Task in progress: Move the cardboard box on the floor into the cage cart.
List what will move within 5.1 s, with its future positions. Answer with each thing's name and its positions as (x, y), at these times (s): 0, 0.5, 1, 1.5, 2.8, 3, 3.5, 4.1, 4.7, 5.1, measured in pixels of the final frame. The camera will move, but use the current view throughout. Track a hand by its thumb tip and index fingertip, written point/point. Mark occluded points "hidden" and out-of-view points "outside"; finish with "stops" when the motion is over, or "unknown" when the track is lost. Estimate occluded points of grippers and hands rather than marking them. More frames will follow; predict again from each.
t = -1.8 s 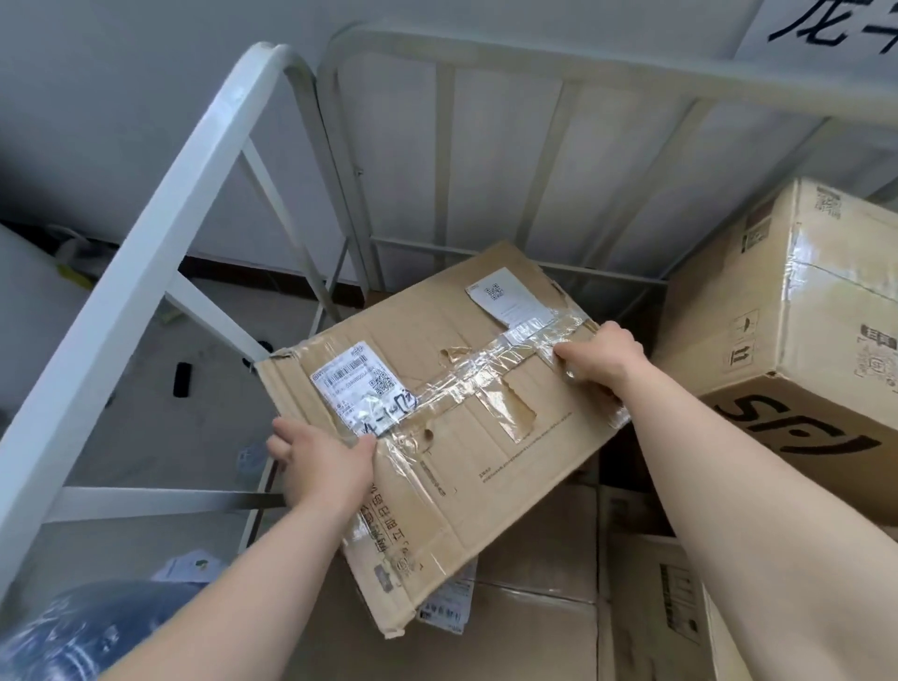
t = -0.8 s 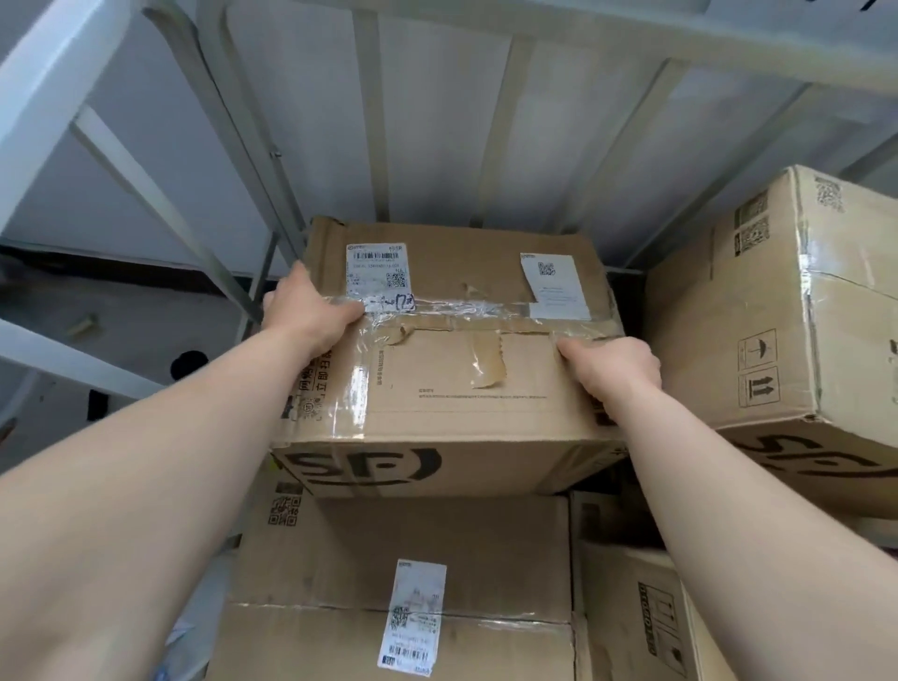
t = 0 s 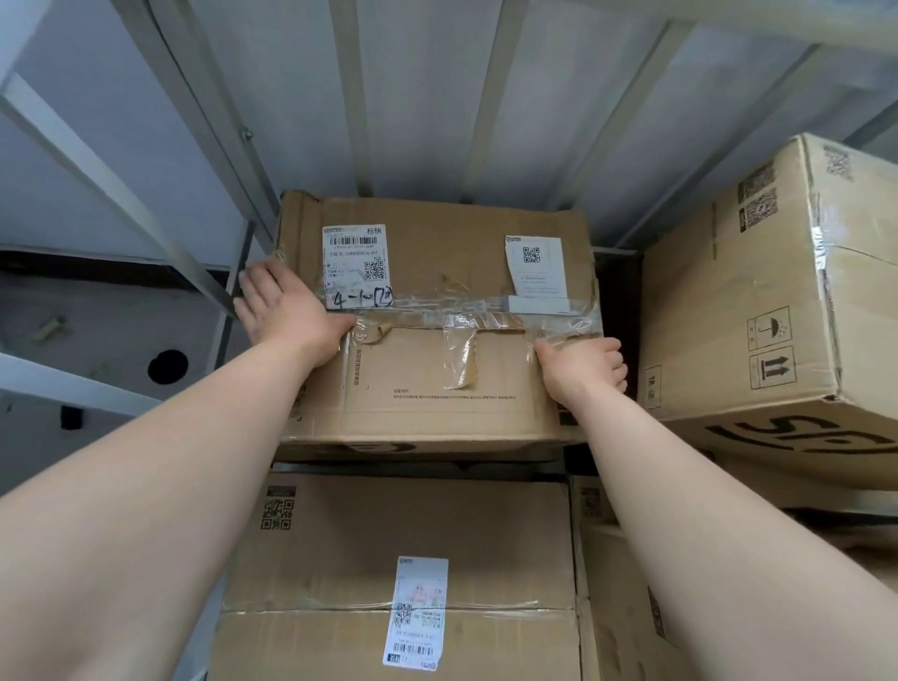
large worn SF cardboard box with two labels: (438, 326) (433, 340) (471, 518) stops
small SF cardboard box with clear tape: hidden hidden hidden hidden hidden hidden hidden (836, 66) (456, 292) (543, 294)
left hand: (354, 310)/(260, 253) (408, 356)/(351, 317) outside/(373, 599) unknown
right hand: (541, 336)/(621, 341) (543, 407)/(562, 375) outside/(718, 658) unknown

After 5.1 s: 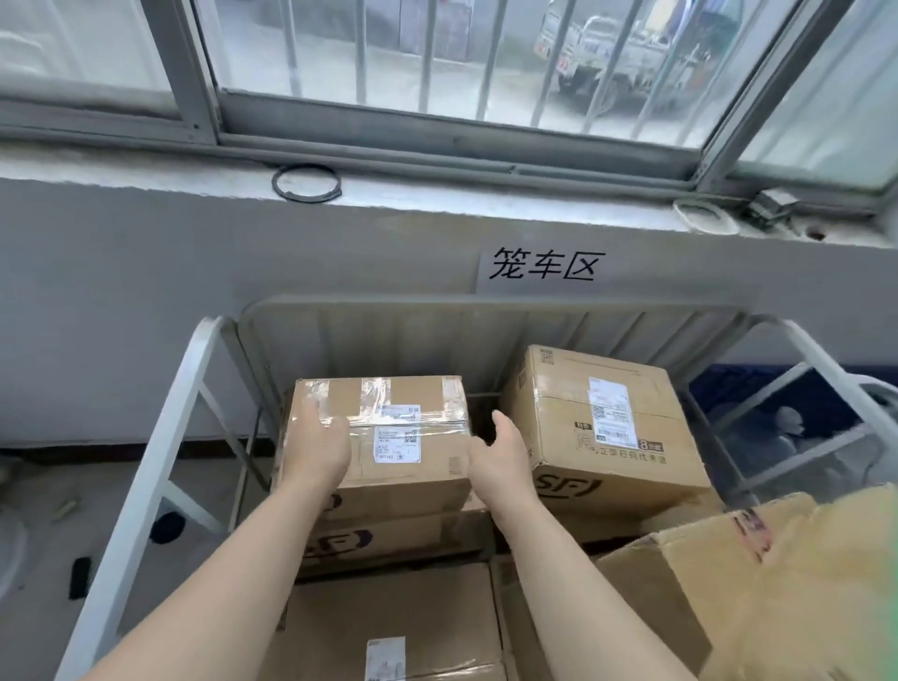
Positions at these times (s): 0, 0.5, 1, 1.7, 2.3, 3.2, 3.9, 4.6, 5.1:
small SF cardboard box with clear tape: (386, 442) (416, 521) stops
green printed box: (870, 639) (870, 639) outside (388, 385) (360, 398) (374, 473) stops
small plain cardboard box with torn label: (800, 597) (800, 597) (800, 597) (800, 597) (800, 597) (889, 643) (698, 482) (364, 347) (365, 365)
left hand: (336, 411)/(323, 391) outside outside (345, 392)/(330, 393) (318, 442)/(286, 440) outside/(763, 651) (682, 571)/(618, 498) (279, 361)/(266, 327) (275, 389)/(240, 341)
right hand: (478, 430)/(490, 408) outside outside (459, 422)/(442, 397) (433, 432)/(429, 400) outside outside (484, 350)/(485, 364) (499, 367)/(519, 343)

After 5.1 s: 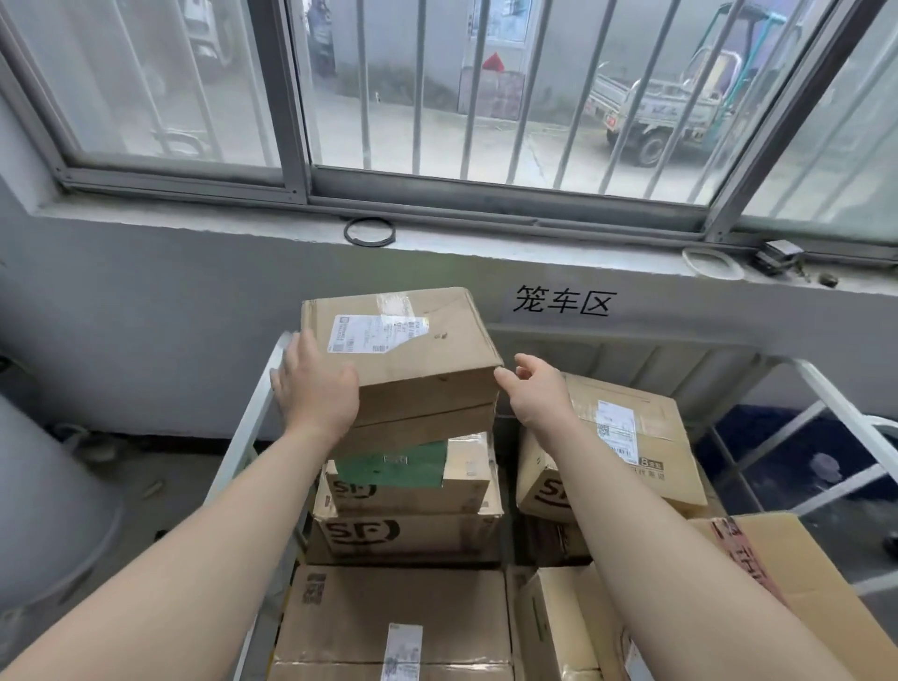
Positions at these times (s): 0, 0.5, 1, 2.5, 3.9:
cardboard box with pink THINKBIG tape: (772, 597) (772, 597) outside (347, 658) (323, 666)
left hand: (340, 368)/(320, 337) (641, 536)/(576, 489) outside/(686, 655) (302, 662)/(255, 642) (383, 622)/(333, 598)
right hand: (497, 367)/(517, 353) (778, 508)/(788, 486) (850, 678)/(875, 662) (398, 660)/(426, 648) (458, 640)/(473, 612)

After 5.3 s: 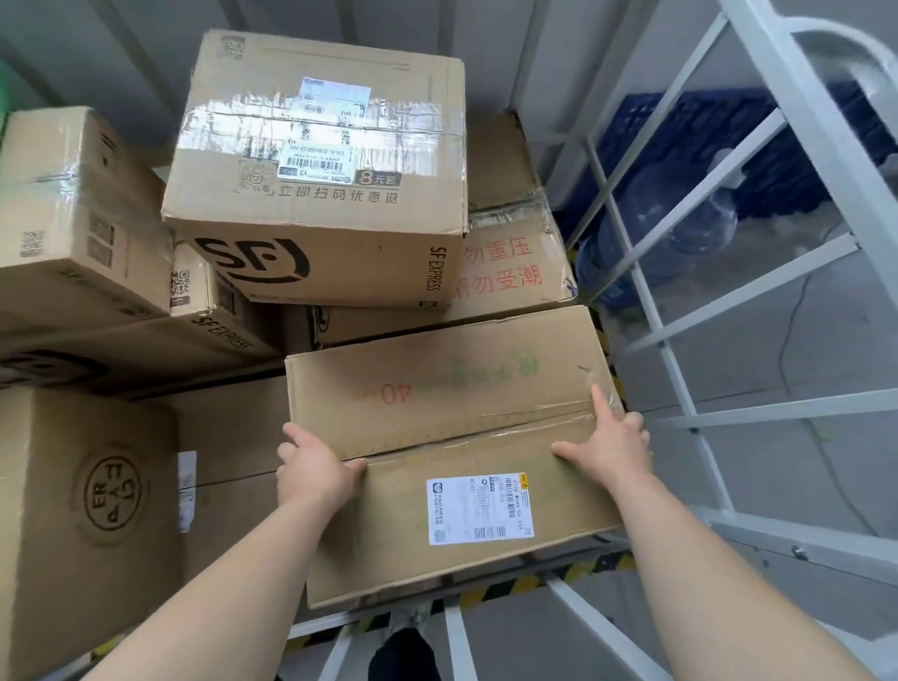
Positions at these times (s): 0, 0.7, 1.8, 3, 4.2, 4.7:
long cardboard box with red 40 and green print: (456, 449) (494, 447) (458, 431) stops
SF cardboard box with 8-yuan coupon print: (323, 166) (323, 166) (296, 114) (130, 470) (220, 488) (226, 486)
left hand: (361, 456)/(280, 426) (360, 399)/(293, 380) (145, 148)/(132, 134) (139, 543)/(186, 573) (216, 533)/(246, 549) (227, 529)/(251, 537)
right hand: (550, 441)/(599, 385) (548, 405)/(594, 358) (409, 126)/(449, 121) (124, 341)/(125, 289) (242, 378)/(226, 353) (243, 378)/(241, 349)

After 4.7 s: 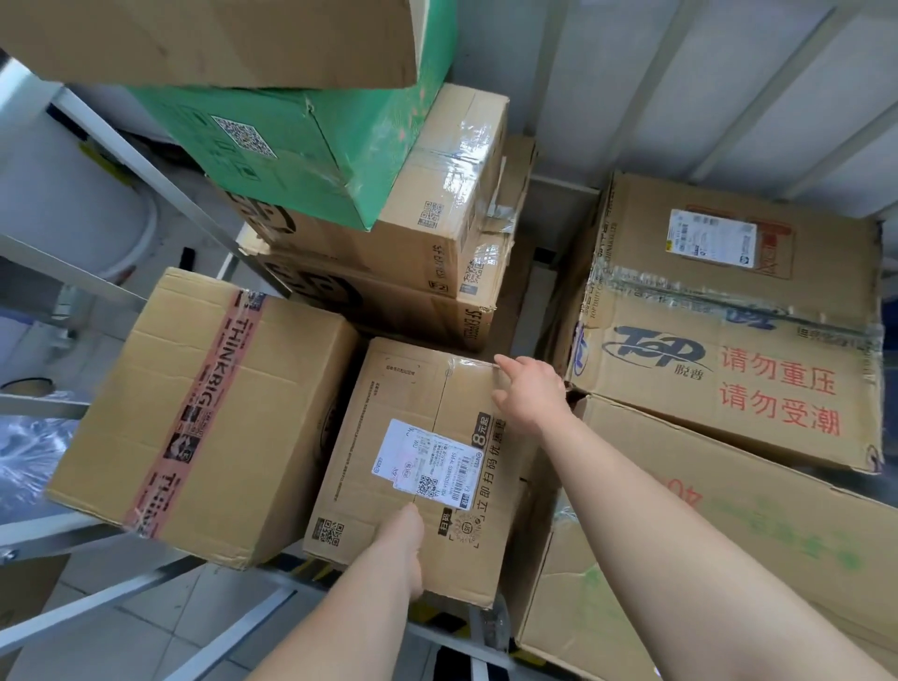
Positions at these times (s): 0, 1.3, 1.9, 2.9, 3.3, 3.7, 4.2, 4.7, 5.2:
small plain cardboard box with torn label: (239, 39) outside outside (436, 423) (426, 453) (418, 500) (362, 462) (351, 457) (326, 461)
SF cardboard box with 8-yuan coupon print: (424, 466) (211, 657) stops
left hand: (420, 512)/(430, 527) outside outside (158, 349)/(217, 303) (295, 371)/(331, 341) (355, 377)/(374, 350) (338, 375)/(328, 304) (324, 377)/(319, 301) (305, 344)/(285, 276)
right hand: (497, 387)/(498, 354) outside outside (588, 493)/(597, 513) (544, 527)/(608, 497) (477, 498)/(504, 502) (436, 484)/(450, 465) (429, 465)/(442, 439) (443, 410)/(470, 391)

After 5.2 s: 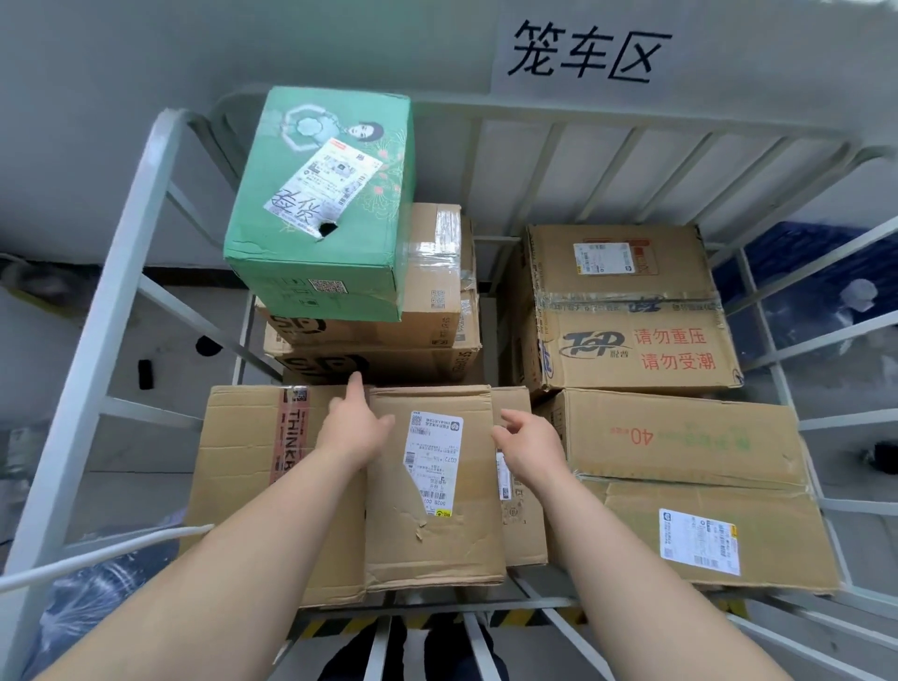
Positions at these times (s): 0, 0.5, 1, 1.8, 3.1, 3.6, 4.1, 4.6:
green printed box: (326, 197) (332, 198) (356, 203) (594, 361) (544, 471) (535, 470) (561, 471) (542, 466)
left hand: (387, 412)/(351, 368) (215, 229)/(188, 235) (258, 226)/(262, 214) (544, 431)/(550, 411) (506, 543)/(504, 551) (516, 514)/(495, 482) (548, 511)/(524, 500) (520, 501)/(497, 470)
right hand: (494, 427)/(501, 410) (411, 234)/(431, 225) (400, 235)/(400, 218) (700, 434)/(693, 391) (625, 523)/(611, 510) (614, 496)/(598, 471) (642, 494)/(619, 474) (619, 485)/(597, 474)

